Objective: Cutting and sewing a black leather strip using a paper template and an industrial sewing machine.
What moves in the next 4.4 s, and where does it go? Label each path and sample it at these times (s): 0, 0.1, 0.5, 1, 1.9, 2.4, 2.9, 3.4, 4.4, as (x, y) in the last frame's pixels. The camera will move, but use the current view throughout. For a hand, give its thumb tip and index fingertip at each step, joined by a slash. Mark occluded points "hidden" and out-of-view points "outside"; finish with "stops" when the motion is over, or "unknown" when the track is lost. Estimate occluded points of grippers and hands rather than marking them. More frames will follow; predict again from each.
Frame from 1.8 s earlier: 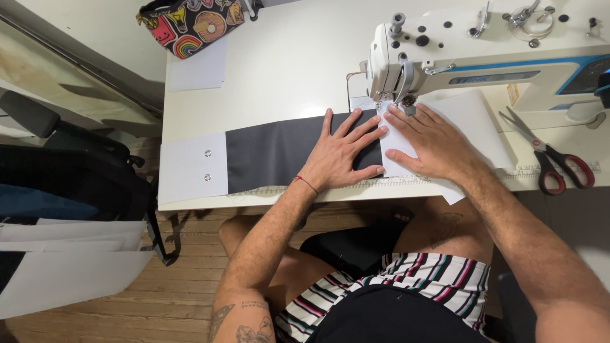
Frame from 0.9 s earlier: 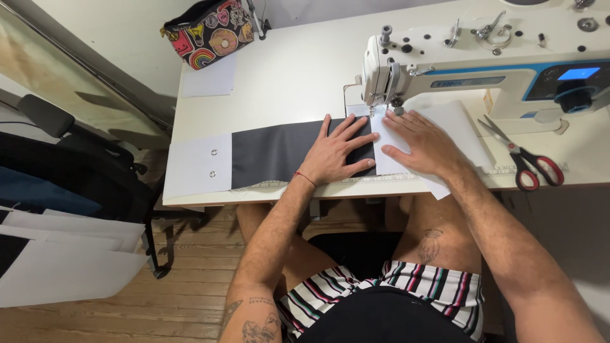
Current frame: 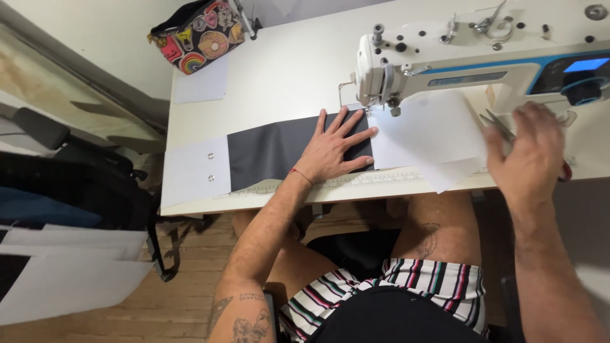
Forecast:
black leather strip with white end panels: (299, 149) (300, 146) (300, 150) (301, 140) (298, 123) (300, 115) (301, 105) (301, 99) (298, 96)
left hand: (371, 159)/(376, 129) (371, 159)/(376, 129) (371, 161)/(377, 131) (371, 155)/(367, 112) (369, 136)/(363, 96) (367, 127)/(365, 92) (366, 119)/(362, 84) (364, 110)/(361, 90) (361, 102)/(362, 75)
right hand: (482, 127)/(509, 111) (487, 134)/(514, 115) (458, 140)/(481, 122) (384, 148)/(403, 112) (385, 127)/(404, 103) (385, 120)/(404, 105) (385, 117)/(417, 127) (428, 106)/(437, 116) (469, 150)/(489, 127)

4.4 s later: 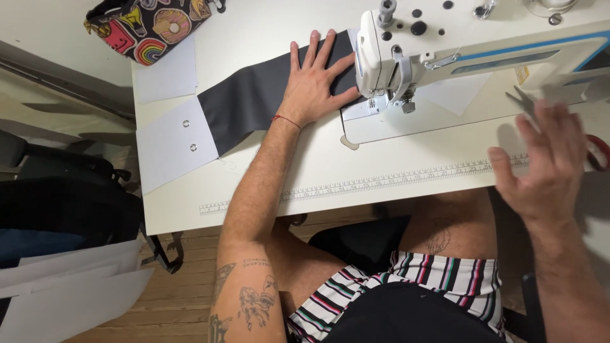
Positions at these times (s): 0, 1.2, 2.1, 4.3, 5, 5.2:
black leather strip with white end panels: (283, 88) (270, 119) (273, 139) (260, 145) (187, 293) outside
red and black scissors: (543, 119) (557, 131) (468, 180) hidden hidden hidden
left hand: (360, 89)/(359, 54) (335, 84)/(308, 61) (301, 112)/(279, 109) (244, 234)/(191, 211) outside outside
right hand: (493, 147)/(519, 117) (573, 160)/(595, 160) (483, 213)/(483, 211) (477, 134)/(477, 124) (246, 236)/(215, 228) (245, 274)/(224, 287)

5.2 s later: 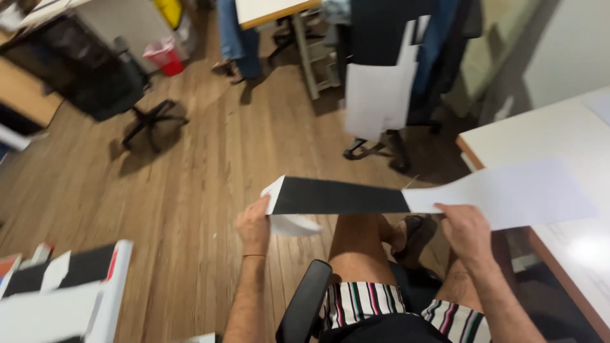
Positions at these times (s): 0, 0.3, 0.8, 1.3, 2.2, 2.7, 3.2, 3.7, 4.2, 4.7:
black leather strip with white end panels: (341, 197) (307, 252) (272, 258) (273, 260) (335, 221) (319, 143) (391, 11) (397, 41) stops
left hand: (262, 212)/(268, 197) (224, 298)/(226, 283) (143, 328)/(127, 325) (213, 210)/(212, 200) (304, 214)/(314, 219) (287, 76)/(280, 70) outside (253, 187)/(239, 172) outside outside
right hand: (449, 220)/(438, 205) (393, 235)/(403, 234) (379, 203)/(377, 199) (326, 232)/(315, 195) (328, 189)/(323, 186) (341, 182)/(341, 169) (392, 87)/(392, 88) (357, 149)/(363, 143) (273, 227)/(270, 223) (281, 253)/(282, 253)

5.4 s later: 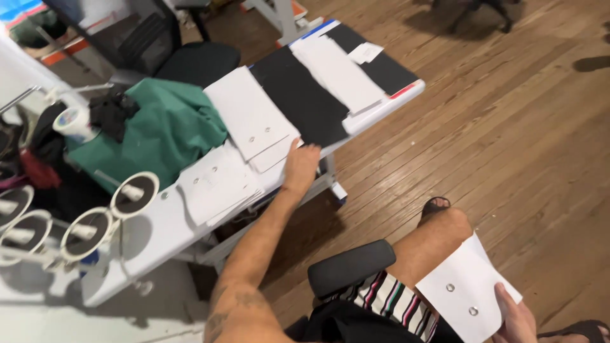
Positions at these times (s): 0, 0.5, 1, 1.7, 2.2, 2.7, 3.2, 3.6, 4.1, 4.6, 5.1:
white panel with two eyelets: (467, 291) (517, 324) outside outside outside outside outside outside outside outside outside
black leather piece: (298, 98) (426, 113) outside outside outside hidden outside outside outside outside outside
left hand: (318, 155)/(316, 150) (469, 164)/(474, 155) outside outside outside unknown
right hand: (497, 283)/(494, 280) (563, 331)/(555, 322) outside outside outside outside outside outside outside outside outside

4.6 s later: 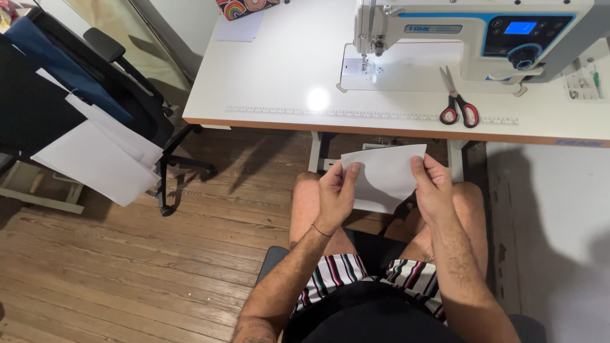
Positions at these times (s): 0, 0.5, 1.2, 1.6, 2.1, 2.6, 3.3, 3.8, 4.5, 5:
white panel with two eyelets: (383, 176) (414, 167) (296, 98) (306, 88) (305, 83) (303, 85) (305, 84) (306, 83) (303, 84) (301, 86)
black leather piece: (371, 146) (402, 122) hidden hidden hidden hidden hidden hidden hidden hidden
left hand: (356, 166)/(357, 179) (379, 196)/(370, 201) (288, 80)/(285, 84) (298, 75)/(295, 77) (296, 74)/(292, 77) (295, 74)/(292, 76) (296, 74)/(291, 76) (296, 74)/(291, 75) (286, 73)/(270, 68) (299, 73)/(287, 52)
right hand: (419, 159)/(410, 156) (456, 145)/(453, 140) (355, 114)/(356, 129) (359, 107)/(361, 122) (359, 105)/(360, 119) (359, 104)/(359, 118) (357, 106)/(358, 118) (358, 105)/(358, 118) (356, 107)/(358, 119) (357, 108)/(363, 121)

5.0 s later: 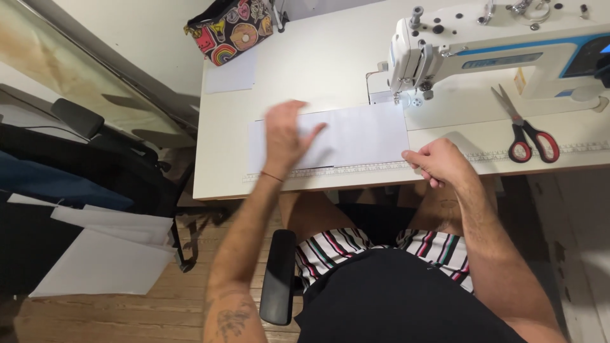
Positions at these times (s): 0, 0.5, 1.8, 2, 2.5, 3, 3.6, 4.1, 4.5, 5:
white panel with two eyelets: (329, 139) (330, 138) (331, 131) (332, 131) (331, 126) (329, 120) (327, 108) (328, 102) (328, 98) (326, 91)
left hand: (327, 128)/(307, 106) (402, 144)/(398, 119) (403, 142)/(400, 114) (404, 137)/(399, 112) (403, 131)/(394, 102) (401, 125)/(391, 96) (399, 116)/(388, 87) (397, 109)/(387, 77) (390, 96)/(385, 72) (386, 91)/(386, 64)
right hand: (406, 158)/(413, 170) (407, 158)/(414, 171) (464, 136)/(484, 109) (394, 173)/(404, 142) (391, 167)/(402, 138) (390, 161)/(400, 132) (389, 150)/(399, 122) (524, 98)/(548, 86) (540, 109)/(568, 90) (546, 119)/(552, 105)

